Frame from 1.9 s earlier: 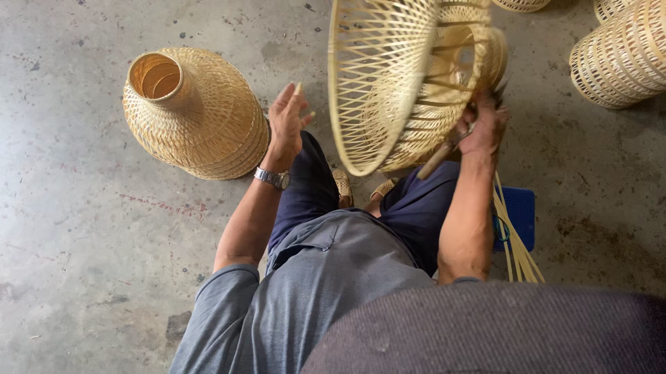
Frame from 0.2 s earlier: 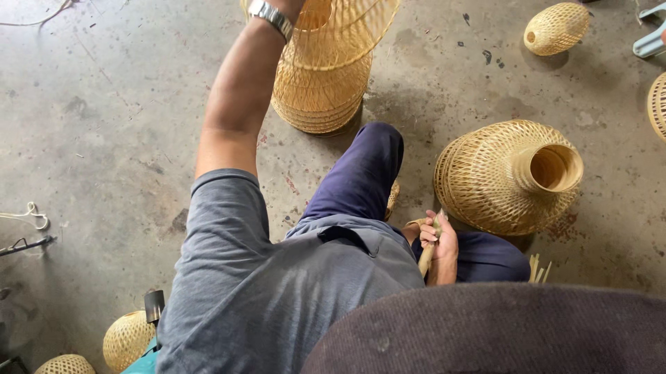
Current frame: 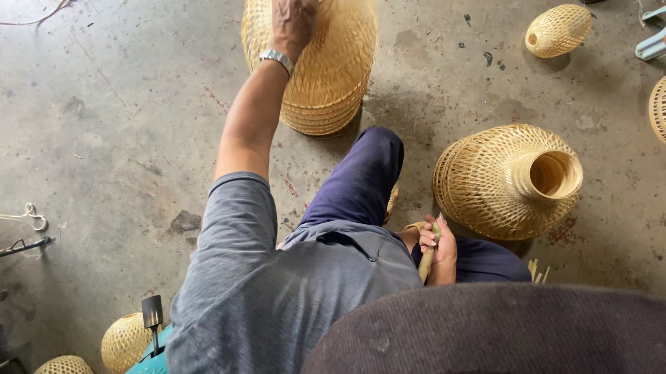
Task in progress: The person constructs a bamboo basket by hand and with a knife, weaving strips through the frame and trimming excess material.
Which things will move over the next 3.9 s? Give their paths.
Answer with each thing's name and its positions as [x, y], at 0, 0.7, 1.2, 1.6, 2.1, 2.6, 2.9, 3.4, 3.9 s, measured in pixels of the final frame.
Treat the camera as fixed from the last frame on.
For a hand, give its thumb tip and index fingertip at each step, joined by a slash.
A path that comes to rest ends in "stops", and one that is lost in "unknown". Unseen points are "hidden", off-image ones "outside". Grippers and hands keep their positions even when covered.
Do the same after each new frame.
woven bamboo basket with narrow neck: [516, 181] [516, 181] [516, 181] [516, 181] [516, 181] [515, 181] [517, 181] [530, 143] [542, 70]
knife with long wooden handle: [430, 249] [429, 245] [457, 242] [556, 239] [560, 242] [556, 236] [558, 236] [557, 248] [577, 213]
right hand: [438, 208]/[423, 207] [435, 205]/[422, 206] [469, 210]/[454, 207] [582, 216]/[562, 204] [598, 228]/[584, 209] [593, 225]/[576, 207] [596, 225]/[579, 207] [604, 236]/[590, 216] [623, 190]/[610, 180]

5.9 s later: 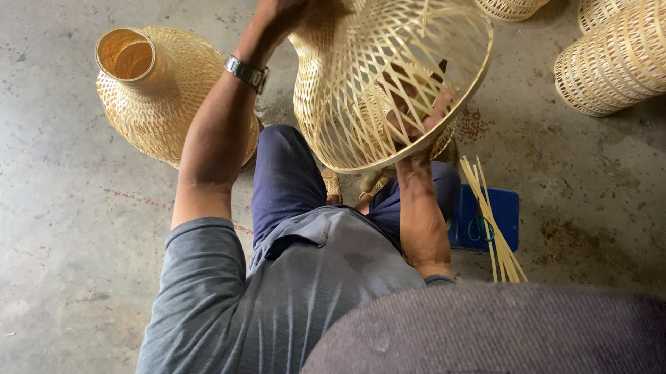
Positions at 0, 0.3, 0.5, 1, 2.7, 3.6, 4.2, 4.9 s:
woven bamboo basket with narrow neck: [383, 71] [385, 73] [384, 64] [387, 50] [396, 73] [403, 89] stops
knife with long wooden handle: [408, 130] [409, 125] [405, 135] [454, 129] [484, 49] [475, 132] [482, 136] [480, 134]
right hand: [435, 100]/[417, 88] [430, 100]/[419, 87] [444, 98]/[432, 90] [456, 111]/[448, 102] [461, 45]/[460, 45] [455, 115]/[461, 119] stops

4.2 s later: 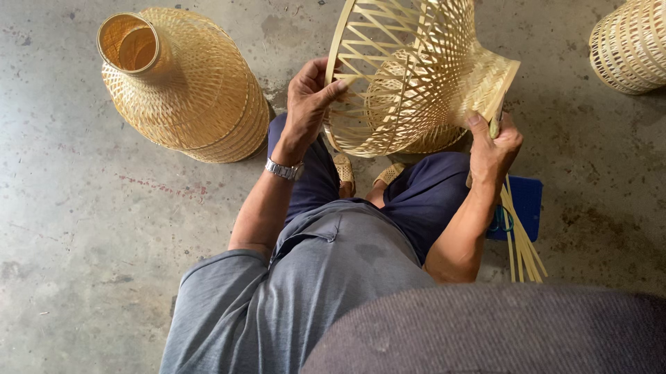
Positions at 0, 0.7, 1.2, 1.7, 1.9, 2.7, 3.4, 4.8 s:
knife with long wooden handle: [493, 127] [492, 125] [495, 130] [490, 134] [489, 134] [478, 142] [481, 139] [468, 145]
left hand: [344, 81]/[341, 60] [337, 78]/[333, 67] [341, 77]/[339, 63] [332, 70]/[337, 63] [325, 74]/[333, 63] [326, 56]/[328, 46] [326, 63]/[332, 47] [312, 68]/[322, 64]
right hand: [471, 109]/[476, 117] [469, 109]/[474, 113] [474, 114]/[477, 115] [467, 116]/[473, 122] [465, 119]/[472, 124] [456, 125]/[463, 132] [458, 123]/[468, 123] [447, 128]/[454, 136]

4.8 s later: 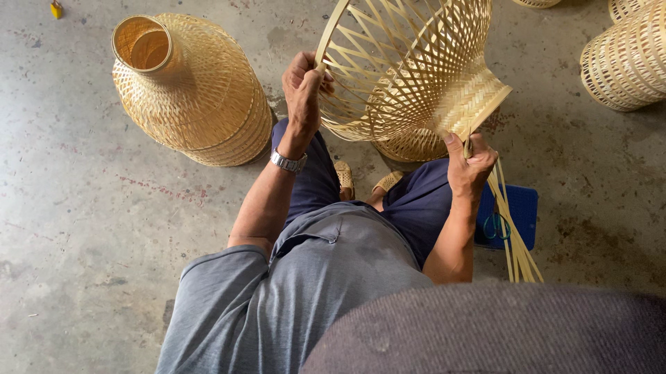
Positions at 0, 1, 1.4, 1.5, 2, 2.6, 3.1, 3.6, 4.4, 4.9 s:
woven bamboo basket with narrow neck: [411, 69] [448, 63] [435, 46] [435, 45] [431, 35] [419, 38] [417, 39] [413, 39] [410, 41] [400, 38]
knife with long wooden handle: [467, 149] [509, 157] [513, 136] [467, 122] [427, 114] [429, 117] [433, 120] [436, 119] [416, 112] [418, 119]
left hand: [316, 69]/[326, 66] [344, 29]/[357, 15] [348, 45]/[359, 24] [349, 49]/[359, 26] [347, 58]/[355, 34] [347, 63]/[354, 41] [347, 66]/[354, 45] [352, 72]/[359, 50] [338, 61]/[344, 41] [316, 50]/[322, 28]
right hand: [448, 132]/[454, 139] [491, 139]/[494, 147] [517, 134]/[512, 107] [472, 123]/[470, 97] [389, 88]/[409, 38] [387, 90]/[406, 37] [386, 92]/[408, 36] [386, 90]/[401, 39] [394, 91]/[400, 60] [401, 103]/[407, 73]

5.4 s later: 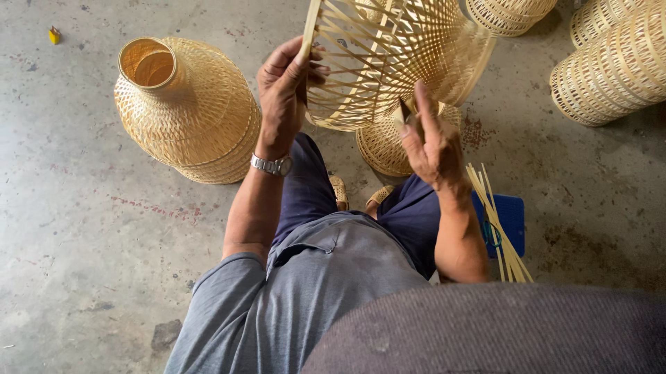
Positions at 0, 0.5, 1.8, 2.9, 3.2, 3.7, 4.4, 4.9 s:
woven bamboo basket with narrow neck: [395, 57] [397, 50] [382, 60] [394, 51] [392, 51] [396, 53] [369, 54] [383, 58]
knife with long wooden handle: [418, 131] [453, 113] [514, 50] [407, 100] [410, 104] [436, 118] [482, 128] [452, 139]
left hand: [299, 58]/[306, 37] [300, 40]/[310, 22] [297, 36]/[307, 24] [298, 43]/[306, 25] [296, 43]/[306, 27] [305, 43]/[313, 28] [287, 48]/[295, 34] [293, 60]/[299, 40]
right hand: [402, 124]/[420, 88] [395, 99]/[399, 48] [515, 39]/[537, 5] [382, 92]/[401, 48] [382, 93]/[388, 52] [393, 82]/[391, 62] [491, 74]/[484, 85] [439, 104]/[444, 120]

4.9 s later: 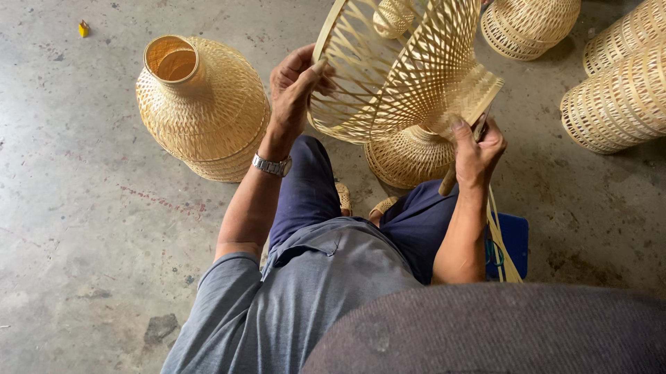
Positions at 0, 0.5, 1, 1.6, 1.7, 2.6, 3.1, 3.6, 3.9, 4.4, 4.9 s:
woven bamboo basket with narrow neck: [404, 69] [411, 76] [420, 80] [426, 79] [426, 79] [417, 87] [421, 83] [419, 85] [419, 87] [417, 87] [423, 86]
knife with long wooden handle: [466, 152] [465, 161] [469, 172] [468, 174] [467, 174] [458, 180] [461, 180] [456, 182] [461, 183] stops
left hand: [317, 65]/[324, 47] [324, 77]/[335, 57] [331, 81]/[345, 69] [337, 73]/[350, 70] [337, 74]/[350, 72] [336, 80]/[351, 74] [342, 72]/[353, 71] [339, 78]/[350, 75] [338, 80]/[354, 58] [346, 81]/[354, 56] [348, 69]/[358, 57]
right hand: [456, 117]/[459, 133] [461, 129]/[466, 152] [466, 141]/[465, 168] [460, 148]/[461, 154] [457, 150]/[459, 155] [453, 152]/[453, 160] [451, 155]/[452, 167] [446, 157]/[448, 164] [456, 157]/[454, 172] [458, 155]/[456, 169] [456, 157]/[457, 162]

